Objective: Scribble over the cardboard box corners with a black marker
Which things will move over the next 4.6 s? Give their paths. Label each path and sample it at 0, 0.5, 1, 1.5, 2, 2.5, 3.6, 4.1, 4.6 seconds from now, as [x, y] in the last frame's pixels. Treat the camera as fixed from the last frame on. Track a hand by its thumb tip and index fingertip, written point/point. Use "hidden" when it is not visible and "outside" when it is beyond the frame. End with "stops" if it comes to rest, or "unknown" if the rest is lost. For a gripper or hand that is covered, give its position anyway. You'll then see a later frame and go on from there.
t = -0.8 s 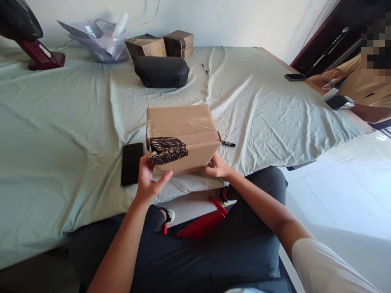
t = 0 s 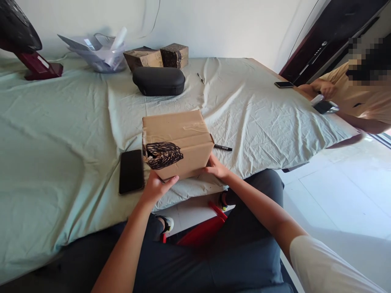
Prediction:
black marker: [222, 147] [222, 147] [218, 144] [217, 145] [221, 149] [230, 150] [228, 137] [182, 144] [190, 140]
left hand: [178, 176]/[171, 167] [171, 177]/[157, 154] [172, 179]/[159, 157] [175, 179]/[160, 155] [177, 181]/[160, 153] [178, 182]/[159, 153] stops
right hand: [201, 170]/[194, 142] [206, 152]/[200, 137] [214, 146]/[211, 144] [209, 144]/[213, 146] [212, 147]/[219, 153] [225, 152]/[223, 153] [223, 119]/[206, 99] [162, 134]/[158, 134] [178, 127]/[177, 123]

